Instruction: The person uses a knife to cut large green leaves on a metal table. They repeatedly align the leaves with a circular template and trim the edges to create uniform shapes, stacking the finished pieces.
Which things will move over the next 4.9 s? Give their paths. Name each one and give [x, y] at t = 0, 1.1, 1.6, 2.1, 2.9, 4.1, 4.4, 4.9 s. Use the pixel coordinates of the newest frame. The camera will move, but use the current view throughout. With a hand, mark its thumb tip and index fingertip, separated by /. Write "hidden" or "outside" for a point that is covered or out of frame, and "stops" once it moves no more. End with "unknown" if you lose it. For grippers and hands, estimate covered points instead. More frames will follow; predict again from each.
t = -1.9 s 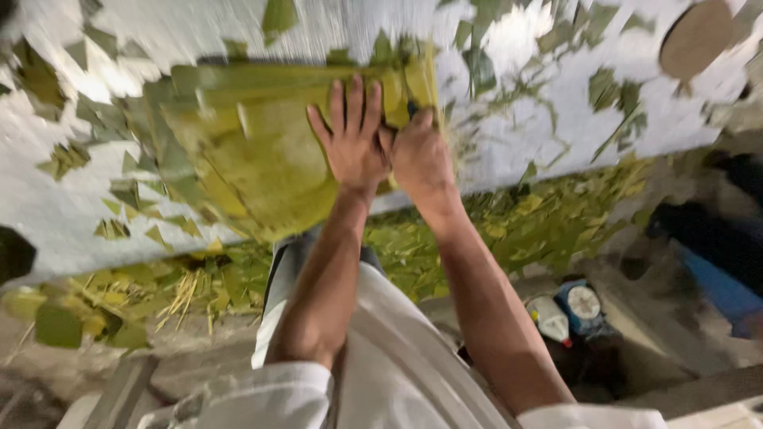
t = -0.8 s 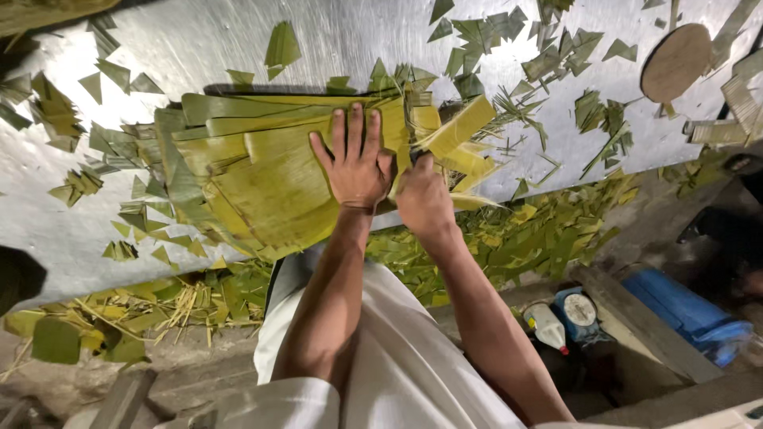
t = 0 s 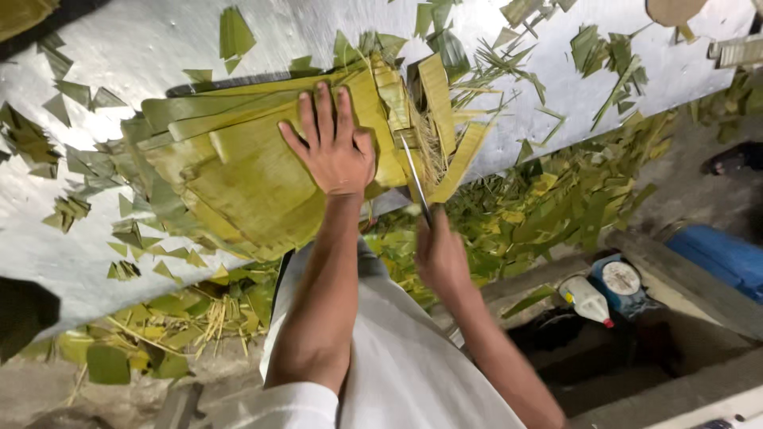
black-handled knife: [416, 181] [388, 168] [386, 173] [378, 146] [391, 198] [362, 189] [378, 194] [346, 152]
left hand: [349, 123]/[341, 85] [336, 131]/[327, 99] [329, 121]/[322, 86] [328, 129]/[323, 92] [314, 131]/[308, 94] [302, 124]/[292, 86] [299, 122]/[292, 83] [296, 122]/[286, 82]
right hand: [422, 230]/[431, 220] [392, 194]/[402, 184] [391, 200]/[399, 180] [383, 174]/[392, 160] [391, 233]/[403, 223] [355, 223]/[361, 202] [376, 227]/[387, 217] [353, 180]/[357, 178]

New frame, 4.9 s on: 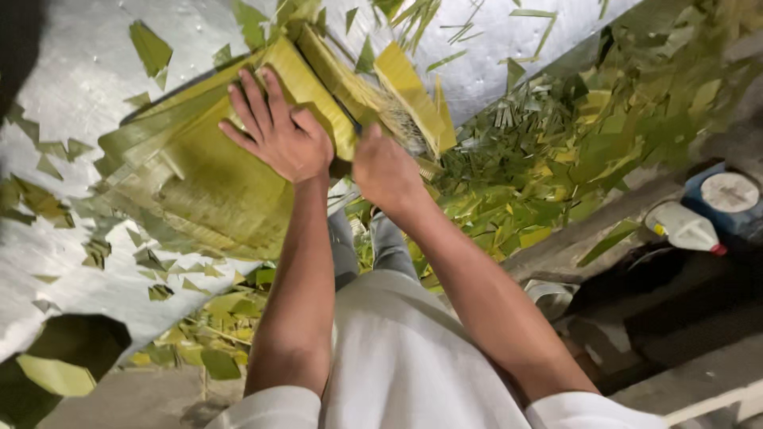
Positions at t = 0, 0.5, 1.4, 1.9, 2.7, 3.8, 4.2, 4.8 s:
stack of banana leaves: [227, 160] [247, 155] [324, 172] [324, 188] hidden [587, 240] [576, 226] [530, 227]
black-handled knife: [351, 119] [508, 152] [417, 169] [419, 136] [344, 5] stops
left hand: [288, 104]/[267, 67] [286, 96]/[277, 90] [333, 145]/[302, 54] [338, 160]/[324, 84] [527, 366]/[470, 260] [255, 286]/[254, 280] [234, 248]/[235, 249] [259, 213]/[256, 163]
right hand: [367, 146]/[372, 144] [494, 173]/[495, 175] [427, 183]/[427, 172] [433, 155]/[434, 139] [607, 321]/[550, 146] [582, 221]/[616, 201] [592, 196]/[610, 186] [558, 199]/[576, 195]

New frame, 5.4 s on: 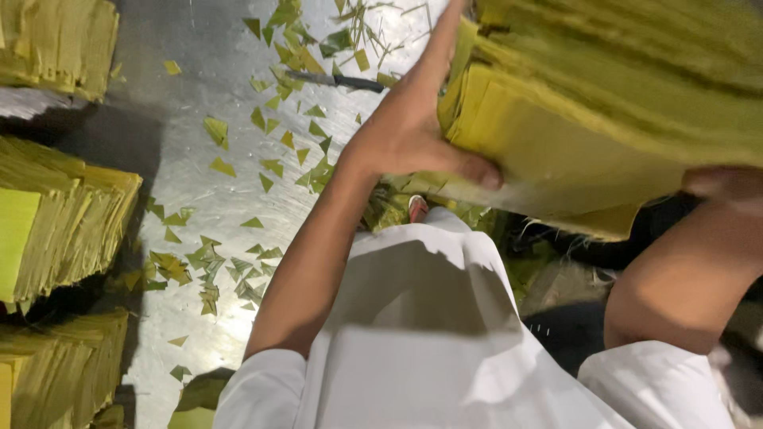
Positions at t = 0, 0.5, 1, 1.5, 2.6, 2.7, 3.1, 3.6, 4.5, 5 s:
stack of banana leaves: [602, 107] [537, 96] [610, 145] [629, 145] [685, 133] [710, 141] [720, 154] [716, 175] [714, 166] [693, 169]
left hand: [498, 182]/[467, 7] [551, 145]/[525, 132] [460, 228]/[460, 205] [322, 268]/[317, 267] [387, 200]/[374, 186] [462, 169]/[447, 131] [547, 178]/[534, 177] [556, 188]/[620, 87] [560, 125]/[568, 72] [533, 131]/[551, 106]
right hand: [662, 96]/[676, 43] [523, 167]/[586, 100] [659, 142]/[666, 145] [675, 154]/[708, 139] [725, 143]/outside outside outside outside outside outside

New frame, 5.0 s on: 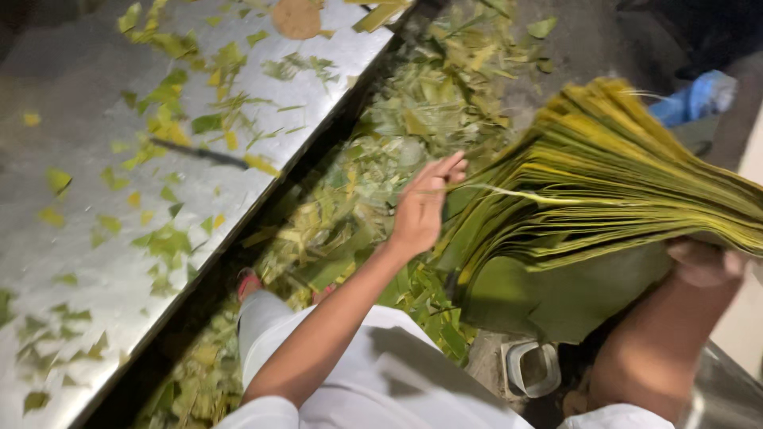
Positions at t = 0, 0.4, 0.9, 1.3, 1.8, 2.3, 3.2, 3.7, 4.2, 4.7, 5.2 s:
stack of banana leaves: [590, 209] [514, 199] [415, 186] [251, 290] [133, 233] [215, 212] [292, 301] [235, 228] [226, 240] [179, 219] [187, 223]
left hand: [444, 180]/[459, 155] [389, 201]/[400, 188] [257, 299]/[296, 292] [173, 345]/[238, 305] [148, 367]/[133, 315] [251, 282]/[246, 277] [183, 292]/[172, 262] [169, 289]/[190, 260] [164, 284]/[175, 250] [167, 308]/[210, 287] [205, 305]/[203, 297]

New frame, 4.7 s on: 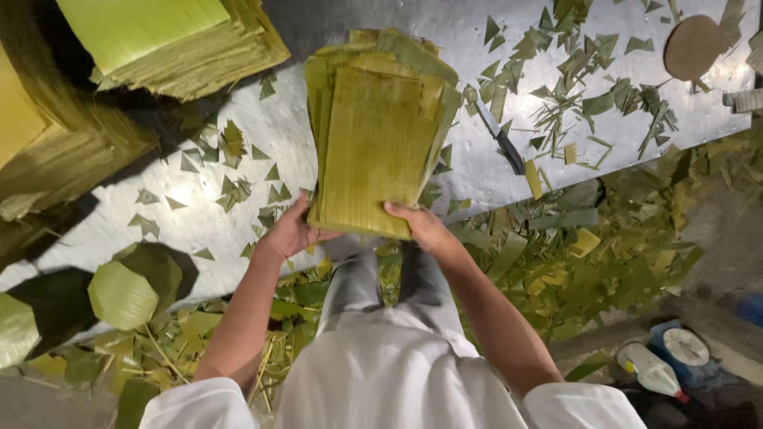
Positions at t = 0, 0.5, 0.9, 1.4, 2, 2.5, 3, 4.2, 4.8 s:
stack of banana leaves: [376, 137] [365, 139] [363, 133] [369, 160] [378, 153] [393, 140] [374, 137] [421, 145] [418, 145]
black-handled knife: [501, 138] [501, 138] [519, 135] [690, 102] [699, 80] [390, 120] [350, 131] [532, 145] [532, 145]
round wooden template: [693, 48] [693, 48] [693, 48] [693, 48] [648, 53] [323, 159] [263, 175] [369, 180] [379, 210]
left hand: [312, 193]/[335, 199] [325, 211]/[313, 197] [296, 176]/[297, 165] [298, 179]/[282, 167] [309, 179]/[261, 167] [334, 204]/[301, 156] [322, 205]/[296, 147] [355, 191]/[342, 176] [371, 223]/[354, 197]
right hand: [388, 204]/[380, 201] [419, 180]/[437, 181] [515, 158]/[525, 153] [649, 124]/[648, 134] [646, 89]/[650, 97] [381, 150]/[389, 152] [353, 161]/[364, 155] [447, 220]/[430, 231] [389, 230]/[391, 221]

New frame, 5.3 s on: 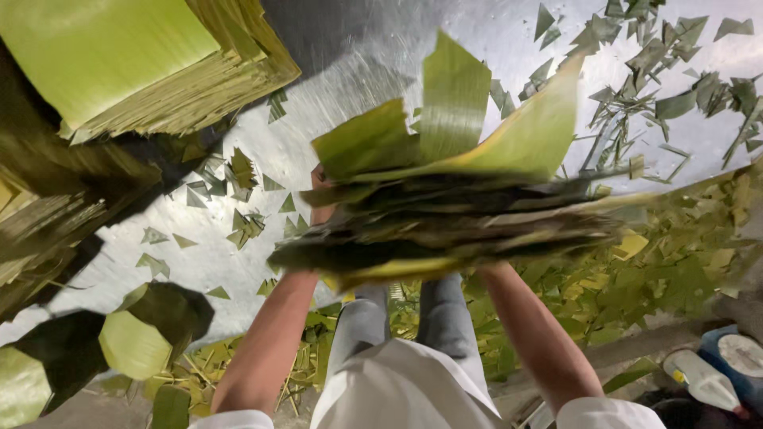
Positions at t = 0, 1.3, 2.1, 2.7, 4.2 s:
stack of banana leaves: [447, 197] [489, 139] [419, 165] stops
black-handled knife: [585, 185] [585, 185] [585, 185] [582, 162] [596, 156]
round wooden template: hidden [374, 208] [354, 193] [345, 194] [345, 194]
left hand: [353, 196]/[353, 187] [345, 206]/[345, 177] [331, 198]/[316, 133] [387, 199]/[352, 169] [389, 192]/[367, 172]
right hand: [438, 224]/[444, 205] [385, 230]/[400, 208] [534, 218]/[538, 214] [579, 171]/[601, 174] [597, 168]/[599, 167]

